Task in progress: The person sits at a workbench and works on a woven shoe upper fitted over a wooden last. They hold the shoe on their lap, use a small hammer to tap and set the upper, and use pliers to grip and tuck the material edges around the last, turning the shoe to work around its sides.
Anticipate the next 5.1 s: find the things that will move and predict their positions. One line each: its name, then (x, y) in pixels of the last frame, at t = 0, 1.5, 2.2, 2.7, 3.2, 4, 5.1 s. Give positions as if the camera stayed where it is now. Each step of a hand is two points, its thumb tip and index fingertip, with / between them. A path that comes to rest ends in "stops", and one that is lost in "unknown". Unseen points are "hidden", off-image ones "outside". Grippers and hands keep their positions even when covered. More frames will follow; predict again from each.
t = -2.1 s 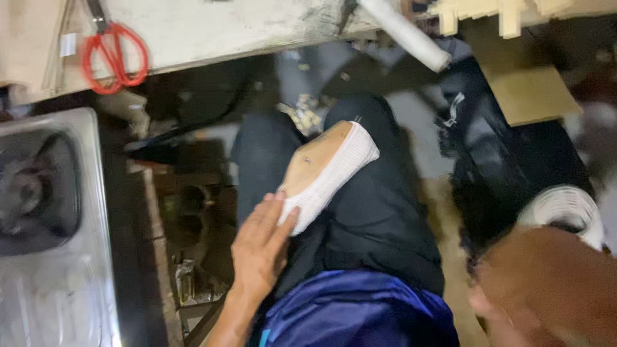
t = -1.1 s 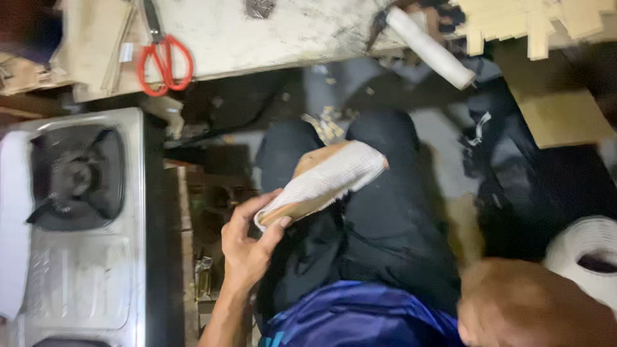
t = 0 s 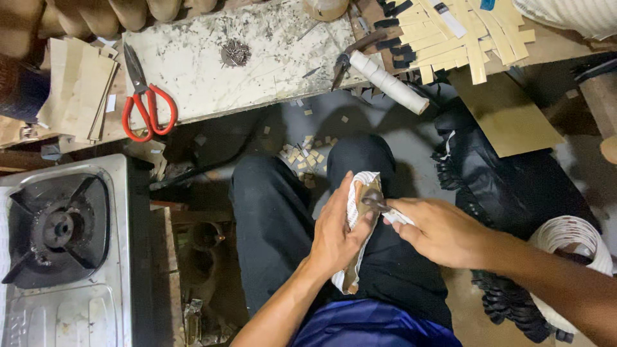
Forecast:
pliers with white-wrapped handles: (390, 212) (386, 199) (387, 209) (387, 193) (392, 205) (390, 206) (387, 229)
left hand: (369, 215)/(349, 173) (364, 214)/(345, 169) (361, 204)/(351, 171) (368, 205)/(353, 169) (361, 193)/(358, 167) (361, 193)/(357, 172) (357, 195)/(360, 186)
right hand: (396, 228)/(383, 209) (396, 212)/(372, 182) (386, 221)/(377, 197) (407, 206)/(384, 188) (392, 213)/(385, 192) (391, 218)/(385, 193) (388, 239)/(388, 212)

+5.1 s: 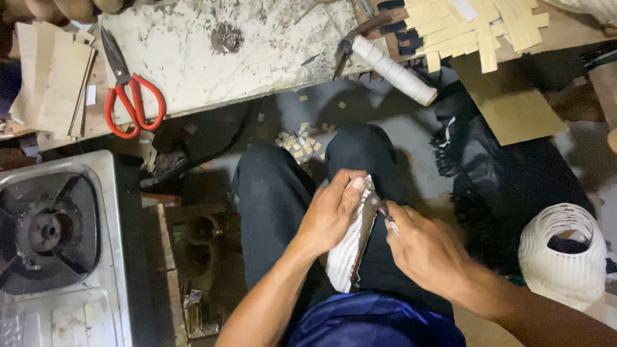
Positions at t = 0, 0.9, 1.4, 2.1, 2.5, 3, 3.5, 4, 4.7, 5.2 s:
white woven shoe on wooden last: (353, 234) (343, 231) (345, 224) (360, 239) (324, 224) (318, 222) (334, 233) (372, 246) (353, 235) (310, 200)
pliers with white-wrapped handles: (389, 221) (364, 207) (439, 280) (410, 224) (395, 178) (270, 34) (382, 209) (430, 234) (404, 237) (365, 198)
left hand: (359, 187)/(361, 177) (318, 180)/(338, 178) (321, 181)/(339, 178) (360, 208)/(361, 187) (298, 174)/(308, 167) (297, 181)/(304, 169) (328, 213)/(324, 190) (376, 249)/(370, 218) (357, 236)/(349, 200) (322, 206)/(298, 170)
right hand: (390, 231)/(389, 203) (363, 222)/(371, 221) (386, 256)/(383, 252) (408, 240)/(419, 251) (388, 193)/(404, 200) (268, 51)/(263, 37) (381, 216)/(376, 229) (442, 249)/(451, 246) (398, 251)/(392, 229) (384, 225)/(357, 175)

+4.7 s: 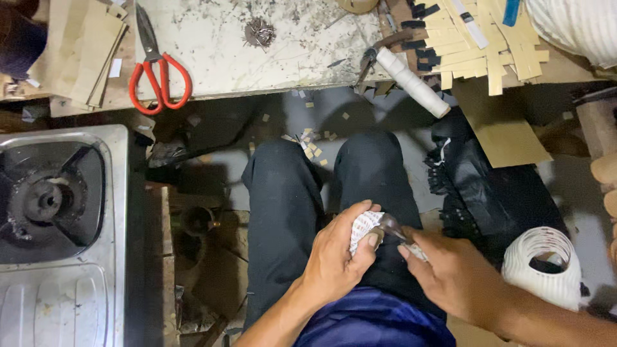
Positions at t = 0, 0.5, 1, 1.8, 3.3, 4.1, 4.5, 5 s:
white woven shoe on wooden last: (365, 236) (337, 196) (312, 186) (331, 193) (320, 194) (320, 198) (325, 196) (325, 195)
pliers with white-wrapped handles: (409, 244) (387, 200) (338, 187) (372, 208) (343, 207) (352, 213) (358, 229) (368, 217)
left hand: (369, 237)/(364, 203) (347, 203)/(332, 166) (284, 184)/(298, 153) (333, 211)/(330, 171) (308, 202)/(312, 167) (319, 217)/(320, 175) (316, 216)/(316, 183) (330, 231)/(328, 186)
right hand: (403, 257)/(397, 236) (401, 227)/(381, 177) (351, 207)/(335, 169) (390, 228)/(368, 207) (351, 224)/(337, 188) (364, 229)/(341, 193) (359, 243)/(342, 209) (389, 234)/(354, 201)

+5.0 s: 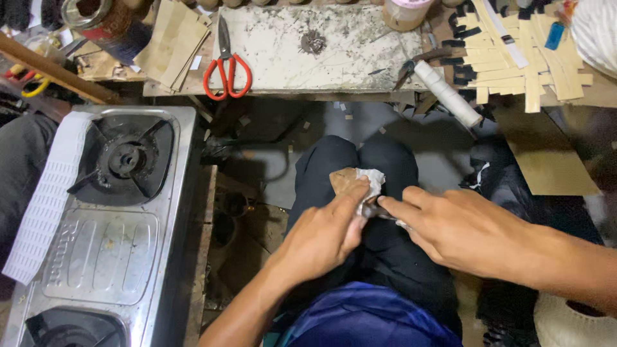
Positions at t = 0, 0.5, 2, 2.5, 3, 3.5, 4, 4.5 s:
pliers with white-wrapped handles: (396, 220) (374, 227) (377, 227) (393, 243) (400, 241) (385, 224) (375, 229) (393, 239)
left hand: (358, 225)/(362, 182) (345, 207)/(350, 177) (347, 212)/(354, 187) (345, 228)/(348, 190) (365, 242)/(367, 201) (348, 212)/(349, 178) (344, 215)/(348, 186) (350, 230)/(354, 197)
right hand: (416, 238)/(384, 203) (379, 243)/(370, 204) (389, 242)/(379, 214) (386, 247)/(383, 252) (412, 258)/(402, 251) (377, 232)/(372, 216) (379, 240)/(371, 221) (390, 246)/(379, 239)

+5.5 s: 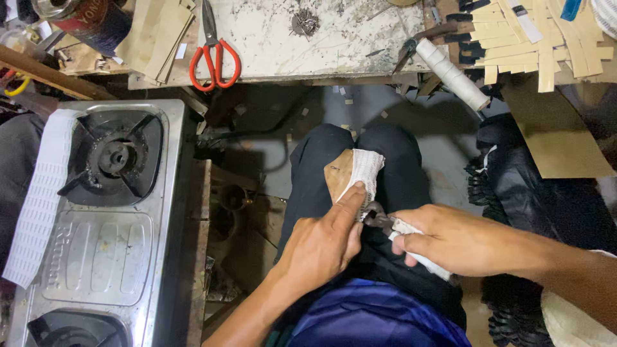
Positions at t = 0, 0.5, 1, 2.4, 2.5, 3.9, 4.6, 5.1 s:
white woven shoe on wooden last: (353, 183) (349, 177) (348, 176) (351, 176) (349, 175) (325, 245) (353, 212) (353, 216)
pliers with white-wrapped handles: (401, 233) (382, 221) (367, 224) (371, 217) (368, 217) (366, 266) (343, 264) (343, 264)
small hammer with white-wrapped handle: (446, 70) (446, 70) (446, 70) (446, 70) (446, 70) (446, 70) (453, 55) (470, 240)
left hand: (356, 229)/(358, 189) (341, 213)/(345, 175) (336, 206)/(340, 179) (333, 208)/(338, 186) (335, 206)/(334, 188) (305, 216)/(314, 213) (362, 159)/(365, 156) (363, 160)/(365, 160)
right hand: (394, 242)/(395, 247) (376, 229)/(370, 216) (369, 233)/(368, 220) (377, 234)/(382, 229) (371, 232)/(377, 227) (366, 260)/(362, 241) (453, 88)/(472, 56) (447, 250)/(425, 247)

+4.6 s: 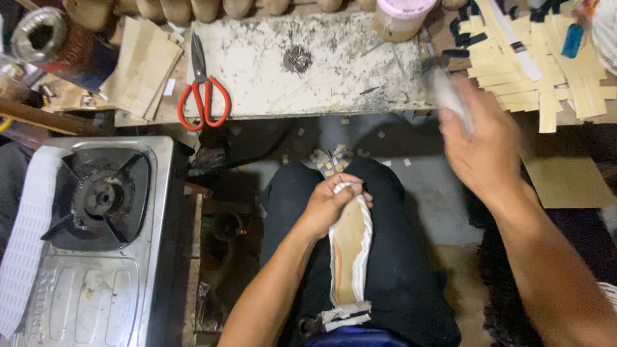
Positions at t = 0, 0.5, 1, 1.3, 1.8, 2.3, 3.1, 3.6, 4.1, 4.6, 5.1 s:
small hammer with white-wrapped handle: (450, 98) (472, 285) (406, 261) (513, 303) (402, 221) (408, 198) (412, 208) (433, 253) (403, 197) (407, 86) (415, 96)
left hand: (358, 188)/(361, 184) (360, 189)/(362, 188) (359, 188)/(364, 186) (334, 167)/(369, 184) (338, 166)/(370, 182) (339, 164)/(376, 179) (321, 161)/(370, 162) (313, 157)/(366, 150) (325, 152)/(375, 152) (350, 158)/(373, 154) (342, 167)/(364, 167)
right hand: (450, 124)/(469, 92) (448, 289)/(424, 282) (402, 275)/(405, 280) (457, 282)/(449, 275) (404, 238)/(416, 216) (410, 221)/(420, 210) (405, 229)/(403, 205) (391, 247)/(390, 212) (406, 222)/(413, 200) (404, 108)/(404, 74) (337, 315)/(333, 300)

